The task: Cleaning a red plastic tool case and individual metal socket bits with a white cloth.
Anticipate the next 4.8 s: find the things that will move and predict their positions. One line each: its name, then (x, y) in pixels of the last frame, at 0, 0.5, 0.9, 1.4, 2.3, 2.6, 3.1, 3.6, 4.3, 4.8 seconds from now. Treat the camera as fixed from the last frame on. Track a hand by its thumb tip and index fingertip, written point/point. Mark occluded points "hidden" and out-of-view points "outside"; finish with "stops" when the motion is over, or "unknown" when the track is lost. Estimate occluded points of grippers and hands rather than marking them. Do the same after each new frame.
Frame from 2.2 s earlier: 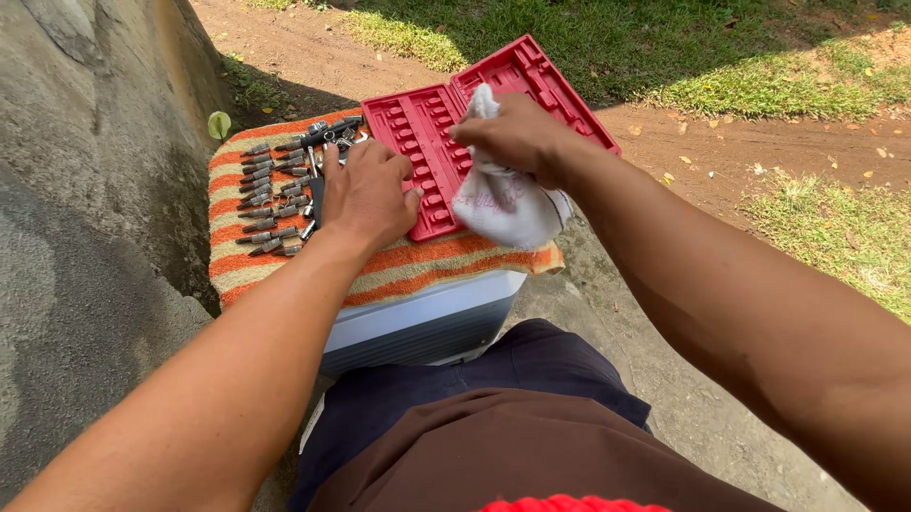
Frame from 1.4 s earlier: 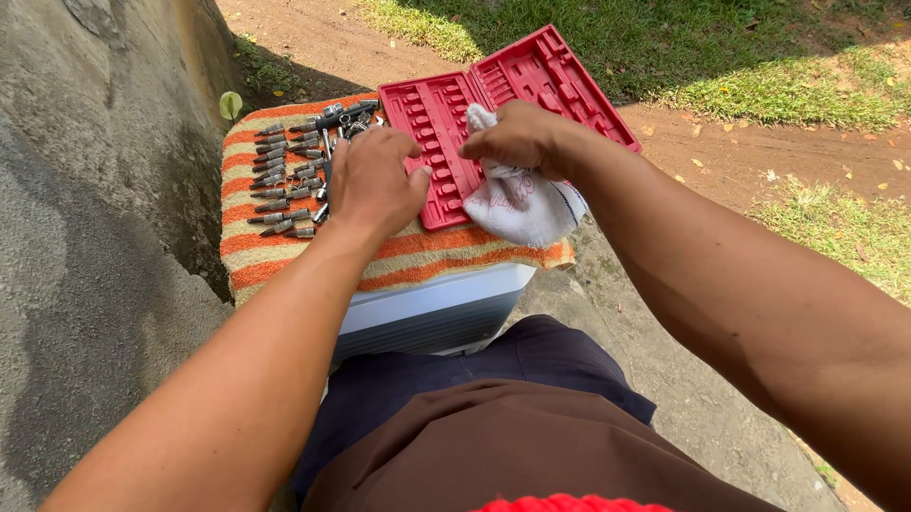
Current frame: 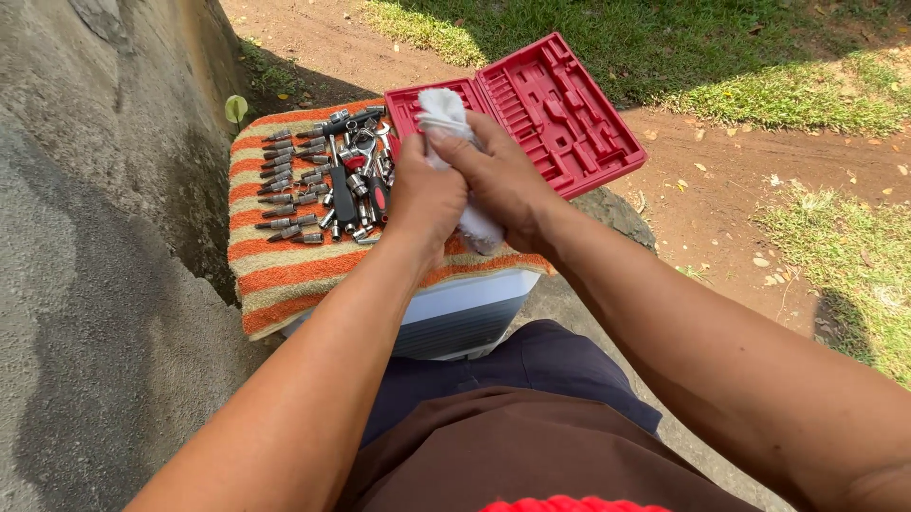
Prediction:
white cloth with pink print: (455, 154) (473, 178) (474, 177) (491, 165) (448, 165) (436, 175) (455, 170) (444, 205) (446, 220) (457, 195)
small metal socket bit: (307, 238) hidden hidden hidden hidden hidden (427, 136) (413, 139) (393, 144) hidden
left hand: (467, 163)/(451, 139) (304, 220)/(310, 196) (316, 248)/(323, 236) (315, 250)/(314, 248) (371, 137)/(367, 138) (421, 127)/(423, 101) (429, 133)/(431, 118) (428, 150)/(422, 126) (410, 159)/(394, 132) (437, 141)/(435, 125)
right hand: (434, 135)/(433, 126) (460, 151)/(459, 137) (461, 148)/(460, 134) (476, 127)/(469, 115) (439, 128)/(426, 106) (414, 117)/(411, 109) (438, 110)/(439, 110) (417, 150)/(413, 145) (414, 163)/(398, 144) (431, 128)/(431, 140)

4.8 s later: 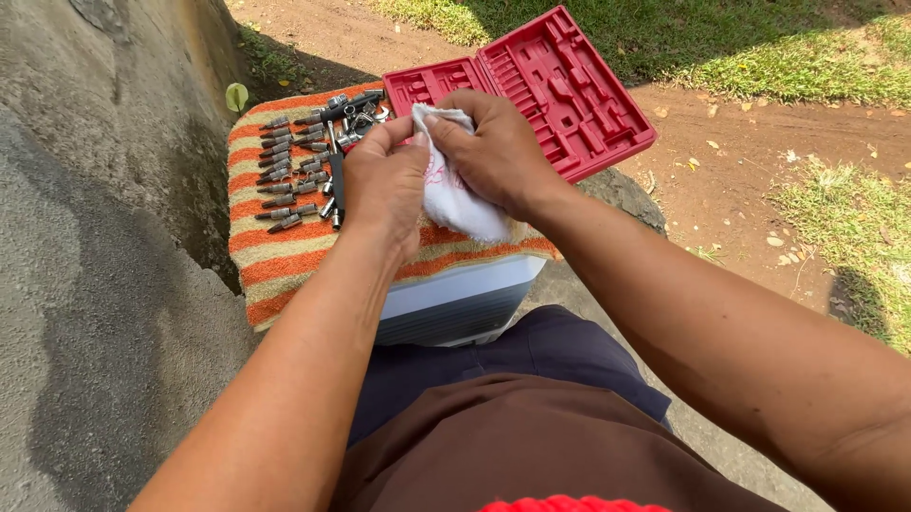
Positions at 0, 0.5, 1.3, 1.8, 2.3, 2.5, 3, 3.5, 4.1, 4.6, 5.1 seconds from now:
white cloth with pink print: (453, 188) (452, 202) (452, 202) (464, 189) (444, 195) (439, 209) (454, 190) (469, 164) (457, 203) (458, 187) (473, 186)
small metal socket bit: hidden hidden hidden (391, 153) hidden hidden hidden (415, 128) hidden hidden (415, 140)
left hand: (431, 133)/(428, 116) (417, 129)/(410, 121) (417, 140)/(412, 139) (390, 170)/(385, 140) (398, 144)/(407, 129) (410, 157)/(415, 139) (422, 155)/(427, 136) (413, 138)/(415, 113) (412, 157)/(421, 142) (417, 157)/(426, 141) (409, 145)/(421, 126)
right hand: (423, 120)/(424, 133) (413, 134)/(416, 147) (414, 133)/(413, 147) (441, 131)/(438, 136) (414, 150)/(409, 135) (410, 163)/(403, 151) (418, 132)/(409, 131) (452, 90)/(445, 101) (417, 159)/(412, 151) (422, 138)/(419, 133) (448, 124)/(443, 128)

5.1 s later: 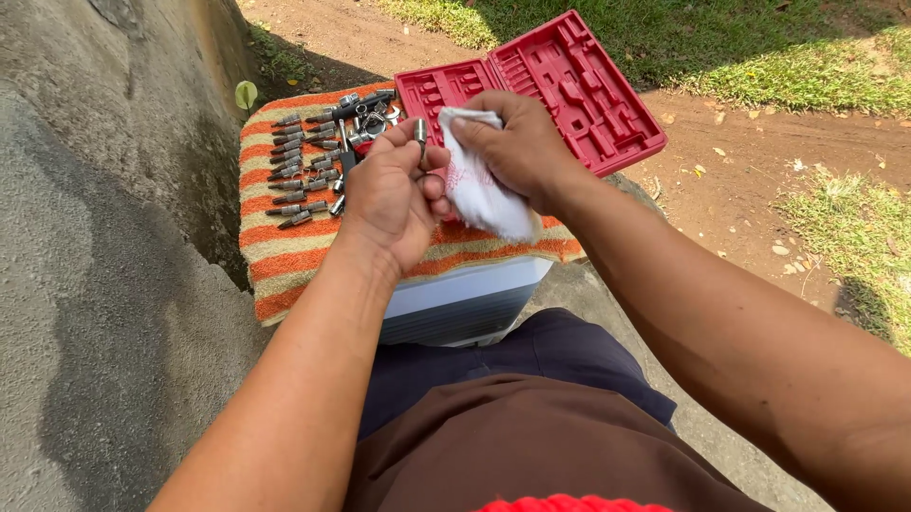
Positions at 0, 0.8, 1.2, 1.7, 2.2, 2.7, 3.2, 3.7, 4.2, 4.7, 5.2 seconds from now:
white cloth with pink print: (478, 182) (471, 175) (463, 198) (481, 195) (481, 209) (484, 219) (492, 184) (476, 189) (482, 211) stops
small metal socket bit: (421, 135) (416, 147) (418, 147) (419, 148) (421, 149) (436, 153) (452, 156) (424, 151) (418, 137) hidden hidden
left hand: (414, 141)/(427, 121) (426, 162)/(416, 130) (430, 149)/(433, 142) (439, 168)/(448, 162) (432, 148)/(424, 146) (449, 199)/(458, 182) (465, 173)/(470, 161) (436, 168)/(435, 152) (424, 144)/(432, 129) (440, 153)/(451, 135) (445, 152)/(452, 139)
right hand: (454, 120)/(449, 124) (447, 107)/(442, 115) (427, 152)/(425, 148) (443, 140)/(440, 141) (444, 155)/(434, 149) (439, 179)/(431, 167) (448, 126)/(450, 126) (436, 132)/(442, 140) (438, 160)/(429, 162) (441, 157)/(433, 158) (438, 151)/(433, 158)

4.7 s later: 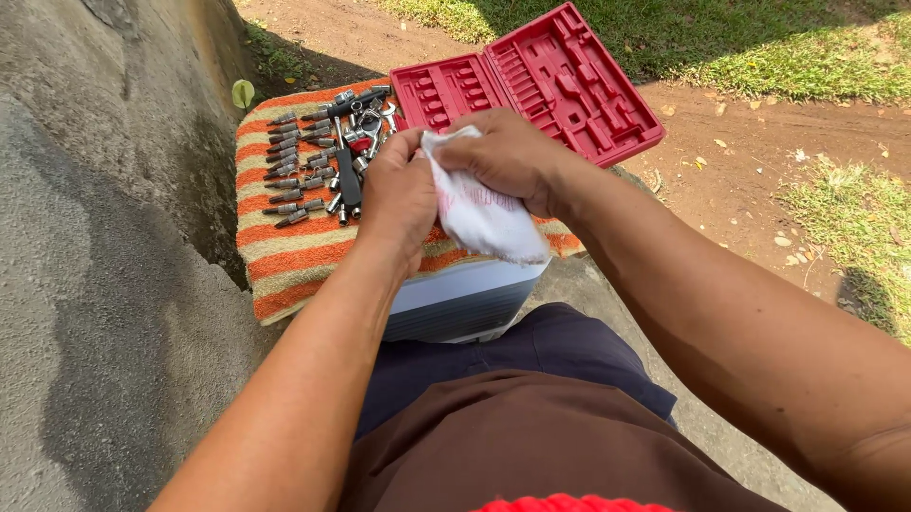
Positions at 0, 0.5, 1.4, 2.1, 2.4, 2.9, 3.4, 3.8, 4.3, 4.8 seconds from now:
white cloth with pink print: (481, 208) (485, 207) (472, 199) (464, 203) (462, 196) (458, 201) (464, 199) (474, 205) (460, 201) (458, 189)
left hand: (439, 152)/(451, 133) (444, 151)/(452, 137) (419, 161)/(428, 135) (423, 157)/(431, 139) (424, 157)/(432, 142) (414, 157)/(426, 143) (425, 158)/(429, 142) (423, 155)/(420, 145) (422, 153)/(412, 127) (420, 146)/(420, 122)
right hand: (440, 155)/(433, 157) (437, 149)/(433, 156) (443, 149)/(435, 135) (421, 156)/(416, 148) (422, 148)/(417, 142) (414, 149)/(405, 143) (422, 146)/(413, 142) (431, 162)/(415, 155) (423, 150)/(408, 149) (422, 135)/(414, 144)

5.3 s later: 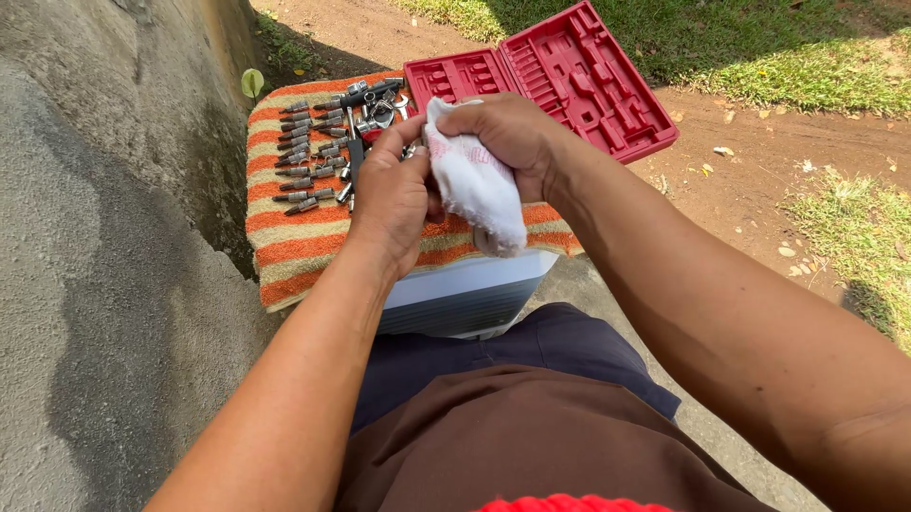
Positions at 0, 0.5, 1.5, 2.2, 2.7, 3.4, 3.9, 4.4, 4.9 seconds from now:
white cloth with pink print: (474, 181) (479, 194) (461, 201) (480, 207) (479, 193) (496, 206) (491, 208) (469, 200) (456, 201)
left hand: (431, 144)/(441, 119) (428, 160)/(439, 126) (419, 141)/(427, 136) (435, 158)/(419, 127) (448, 164)/(441, 123) (434, 167)/(428, 134) (448, 164)/(451, 146) (413, 136)/(429, 140) (410, 133)/(420, 127)
right hand: (440, 126)/(429, 135) (440, 141)/(429, 148) (432, 143)/(440, 135) (436, 152)/(429, 149) (439, 134)/(432, 129) (446, 166)/(443, 172) (446, 159)/(445, 168) (428, 149)/(421, 141) (419, 149)/(419, 137)

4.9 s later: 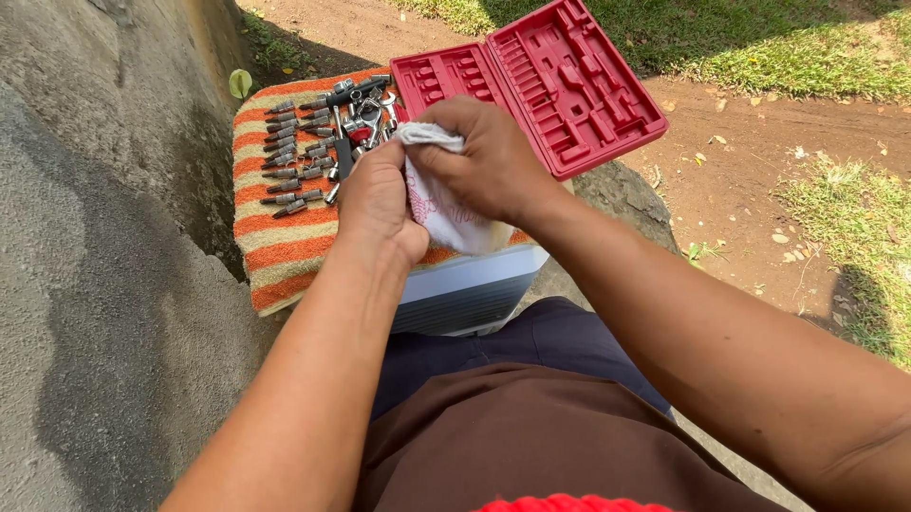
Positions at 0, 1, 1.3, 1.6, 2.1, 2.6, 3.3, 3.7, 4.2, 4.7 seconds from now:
white cloth with pink print: (448, 202) (455, 208) (467, 169) (466, 200) (460, 210) (453, 187) (456, 203) (462, 194) (460, 189) (473, 178)
small metal socket bit: hidden (395, 129) (397, 142) hidden hidden hidden hidden hidden hidden (434, 122)
left hand: (401, 133)/(411, 127) (400, 139)/(396, 119) (404, 148)/(394, 118) (433, 150)/(424, 133) (407, 143)/(400, 144) (425, 141)/(433, 138) (422, 153)/(422, 130) (422, 142)/(427, 120) (433, 117)/(435, 102) (440, 134)/(436, 115)
right hand: (410, 150)/(409, 138) (417, 161)/(413, 145) (446, 95)/(434, 106) (418, 143)/(416, 146) (417, 150)/(417, 145) (419, 122)/(423, 118) (416, 141)/(415, 134) (424, 131)/(435, 126) (426, 117)/(437, 119) (438, 106)/(444, 104)

